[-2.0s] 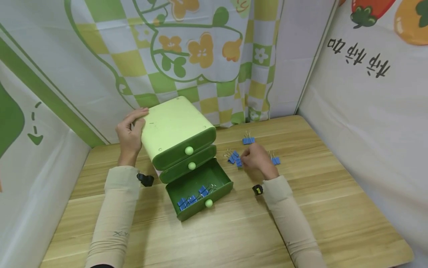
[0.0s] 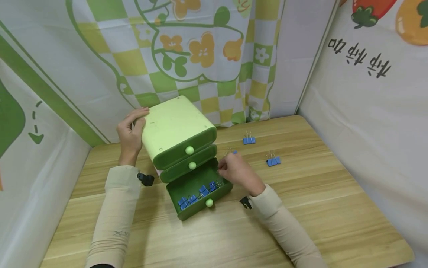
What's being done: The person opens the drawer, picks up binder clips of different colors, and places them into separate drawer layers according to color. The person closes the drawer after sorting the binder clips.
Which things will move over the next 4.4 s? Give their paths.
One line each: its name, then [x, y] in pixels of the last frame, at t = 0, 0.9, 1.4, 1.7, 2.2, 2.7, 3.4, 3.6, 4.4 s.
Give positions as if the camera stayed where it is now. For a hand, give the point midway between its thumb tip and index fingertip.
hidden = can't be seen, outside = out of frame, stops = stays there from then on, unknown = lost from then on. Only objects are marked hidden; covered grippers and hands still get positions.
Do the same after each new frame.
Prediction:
blue binder clip: [235, 153] [234, 157] [234, 157] [236, 161] [234, 157] [226, 160] [207, 176] [205, 177] [204, 181]
right hand: [213, 170] [224, 149] [221, 154] [225, 151] [232, 147] [223, 149] [207, 166] [205, 168] [232, 145]

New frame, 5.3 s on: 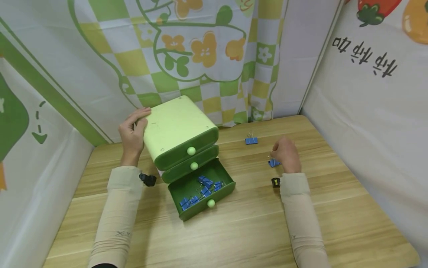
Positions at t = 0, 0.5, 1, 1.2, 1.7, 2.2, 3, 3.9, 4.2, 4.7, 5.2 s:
blue binder clip: [274, 162] [265, 164] [254, 160] [249, 158] [236, 159] [219, 168] [209, 176] stops
right hand: [265, 152] [260, 154] [250, 151] [246, 149] [233, 151] [218, 160] [216, 156] [244, 131] [243, 133] stops

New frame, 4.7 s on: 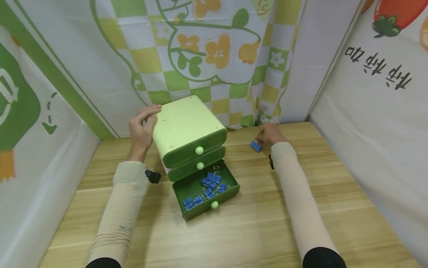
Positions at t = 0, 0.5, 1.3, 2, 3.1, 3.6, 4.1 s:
blue binder clip: [256, 146] [251, 144] [236, 160] [217, 173] [193, 187] [190, 192] [190, 192]
right hand: [251, 139] [248, 138] [233, 152] [215, 163] [189, 180] [195, 175] [213, 203]

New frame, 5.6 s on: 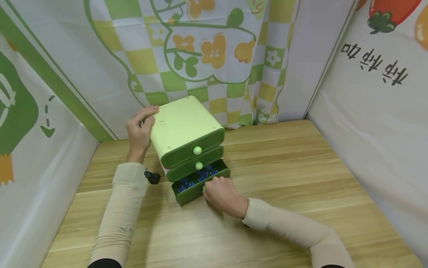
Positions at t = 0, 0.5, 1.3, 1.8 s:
right hand: [204, 191] [200, 184] stops

